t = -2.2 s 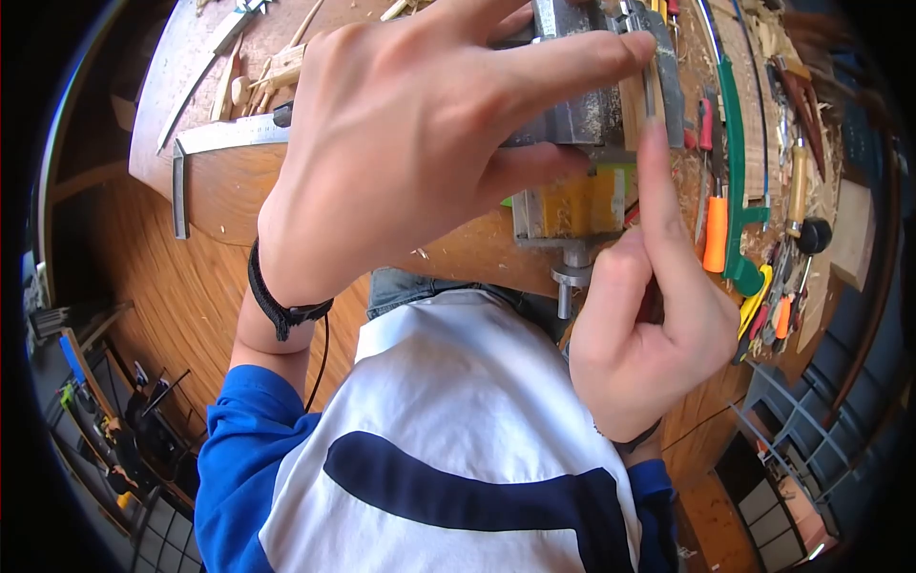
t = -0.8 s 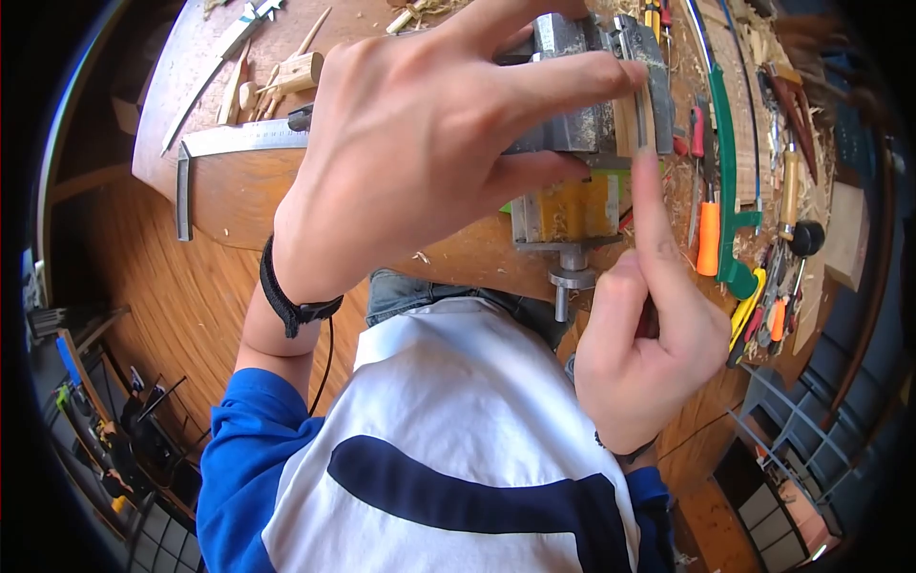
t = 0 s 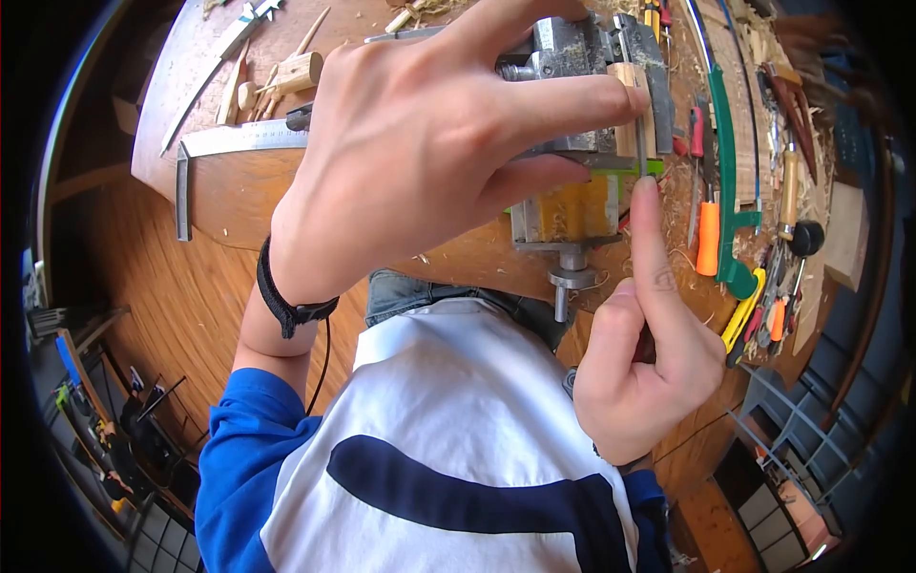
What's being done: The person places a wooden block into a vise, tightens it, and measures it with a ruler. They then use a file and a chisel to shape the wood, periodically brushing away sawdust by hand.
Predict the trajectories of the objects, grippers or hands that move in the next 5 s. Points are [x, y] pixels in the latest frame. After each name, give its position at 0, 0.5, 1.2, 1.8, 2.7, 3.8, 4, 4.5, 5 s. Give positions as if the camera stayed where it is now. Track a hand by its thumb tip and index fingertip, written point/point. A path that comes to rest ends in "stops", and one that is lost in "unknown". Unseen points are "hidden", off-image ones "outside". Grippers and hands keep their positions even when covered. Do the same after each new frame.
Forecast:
slim metal file: [641, 149] [640, 146] [643, 145] [643, 140] [639, 102] [640, 109] [711, 128] [737, 185] [742, 196]
left hand: [565, 156]/[640, 83] [556, 175]/[606, 63] [545, 170]/[597, 57] [542, 169]/[601, 59] [552, 156]/[614, 51] [540, 149]/[604, 45] [539, 147]/[604, 45] [548, 149]/[593, 15] [499, 170]/[498, 5]
right hand: [638, 295]/[640, 185] [644, 285]/[642, 175] [644, 291]/[642, 176] [643, 288]/[639, 177] [647, 257]/[639, 141] [641, 256]/[638, 148] [690, 253]/[708, 160] [717, 265]/[738, 208] [724, 267]/[740, 217]

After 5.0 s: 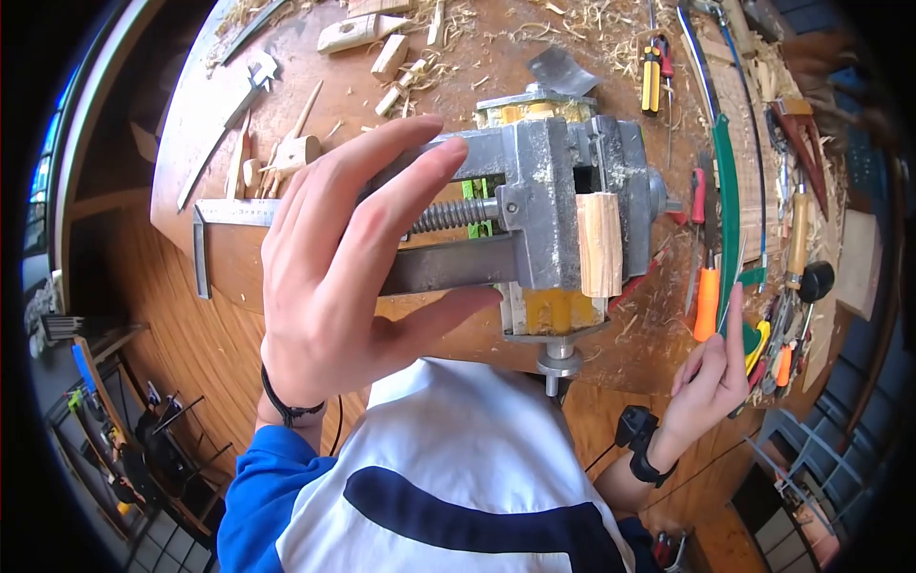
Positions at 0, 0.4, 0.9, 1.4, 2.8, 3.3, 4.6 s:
slim metal file: [740, 268] [731, 283] [627, 277] [620, 263] [617, 261] [614, 260] [611, 285]
left hand: [475, 292]/[454, 142] [476, 286]/[483, 143] [499, 279]/[522, 146] [491, 275]/[513, 137] [508, 280]/[515, 137] [513, 287]/[523, 148] [526, 273]/[528, 131]
right hand: [715, 343]/[736, 290] [704, 381]/[729, 314] [616, 408]/[628, 317] [593, 403]/[602, 305] [596, 400]/[605, 302] [592, 395]/[600, 299] [588, 404]/[603, 315]

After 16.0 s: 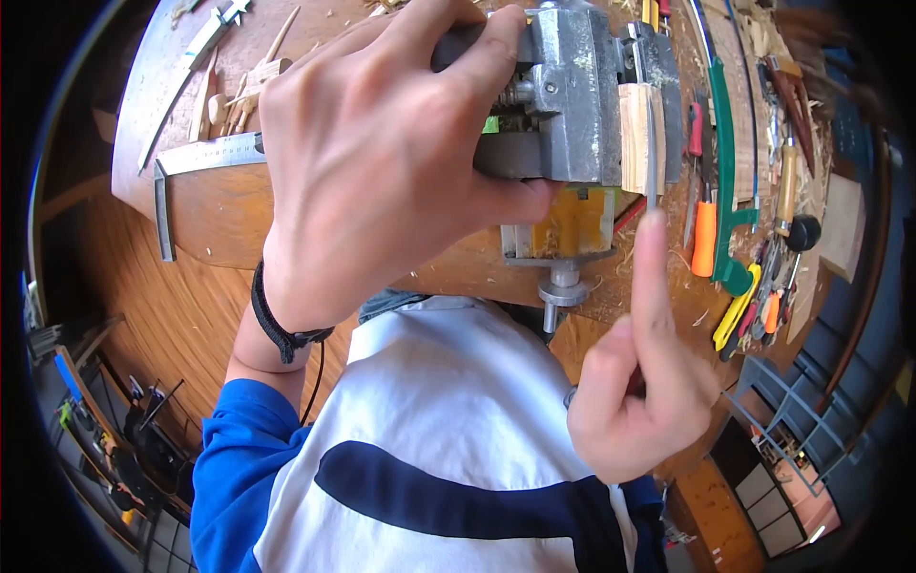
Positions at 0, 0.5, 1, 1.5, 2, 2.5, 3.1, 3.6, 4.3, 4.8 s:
slim metal file: [651, 179] [652, 167] [665, 204] [699, 199] [712, 172] [661, 157] [653, 177] [653, 170] [650, 186] [652, 180]
right hand: [627, 345]/[640, 221] [632, 327]/[642, 201] [666, 346]/[696, 231] [659, 334]/[673, 243] [679, 320]/[693, 218] [644, 310]/[659, 202] [622, 330]/[638, 220] [631, 328]/[644, 206] [606, 332]/[629, 237] [626, 328]/[646, 210]

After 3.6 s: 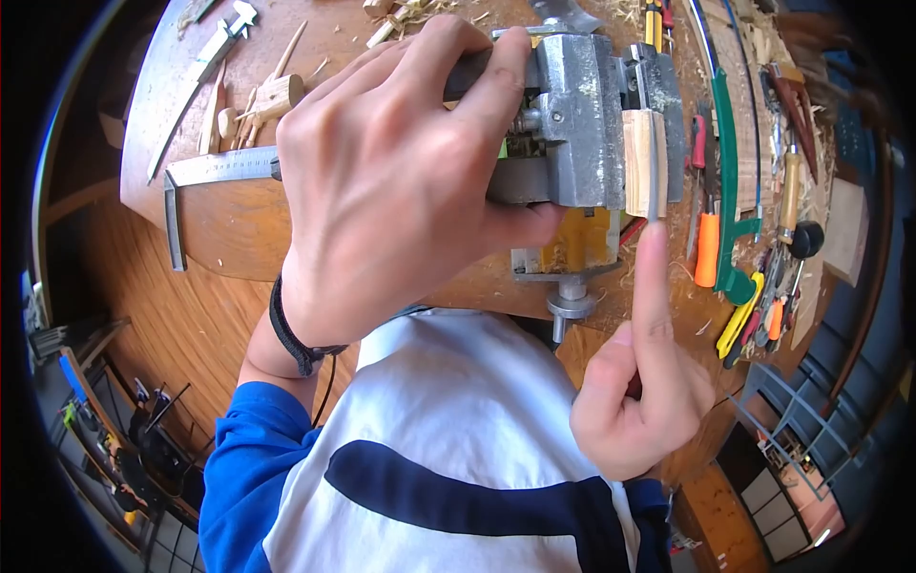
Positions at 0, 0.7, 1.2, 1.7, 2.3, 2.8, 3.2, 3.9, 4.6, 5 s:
left hand: [476, 153]/[511, 42] [525, 181]/[572, 53] [525, 174]/[576, 51] [520, 182]/[560, 50] [516, 179]/[562, 50] [512, 176]/[552, 46] [516, 177]/[550, 49] [523, 175]/[561, 47] [520, 177]/[544, 48] [517, 176]/[546, 48]
right hand: [631, 344]/[645, 228] [609, 346]/[630, 257] [627, 343]/[647, 232] [637, 336]/[648, 220] [634, 333]/[648, 216] [636, 338]/[649, 225] [633, 337]/[650, 222] [634, 340]/[652, 223] [634, 335]/[653, 222] [632, 345]/[649, 230]

